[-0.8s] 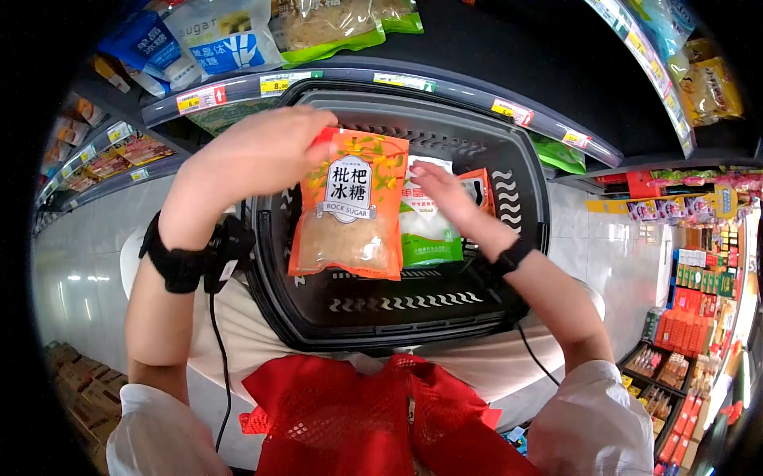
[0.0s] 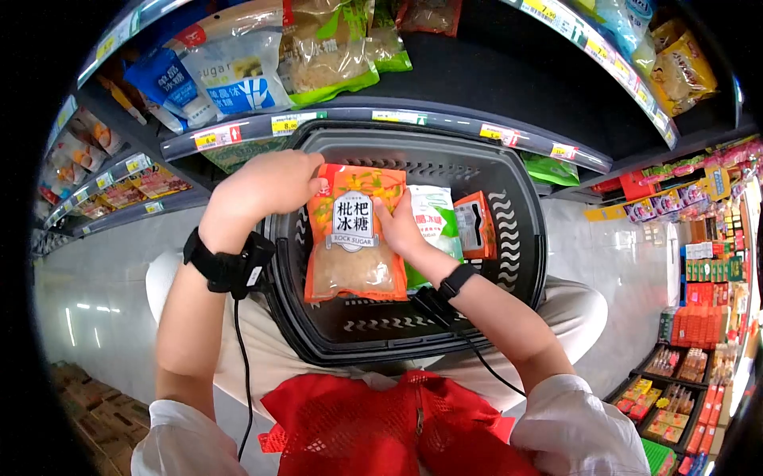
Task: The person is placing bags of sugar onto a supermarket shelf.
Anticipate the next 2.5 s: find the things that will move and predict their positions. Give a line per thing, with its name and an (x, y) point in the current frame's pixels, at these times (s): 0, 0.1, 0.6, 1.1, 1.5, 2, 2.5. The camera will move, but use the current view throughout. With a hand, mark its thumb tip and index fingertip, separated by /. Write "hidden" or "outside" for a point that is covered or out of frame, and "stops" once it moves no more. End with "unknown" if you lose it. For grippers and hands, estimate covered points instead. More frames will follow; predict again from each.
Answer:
orange bag of loquat rock sugar: (355, 232) (356, 231) (364, 216) (372, 179) (366, 180) (377, 204) (377, 204)
orange bag of loquat rock sugar: (429, 14) (429, 14) (429, 14) (427, 24) (427, 30) (491, 63) (434, 239)
left hand: (318, 183)/(315, 165) (319, 183)/(316, 164) (341, 183)/(338, 168) (349, 165)/(357, 138) (347, 168)/(354, 144) (373, 145)/(380, 133) (410, 216)/(411, 229)
right hand: (376, 195)/(402, 181) (382, 190)/(411, 176) (444, 57)/(449, 57) (452, 11)/(465, 13) (446, 14)/(457, 14) (516, 69)/(502, 70) (451, 239)/(430, 243)

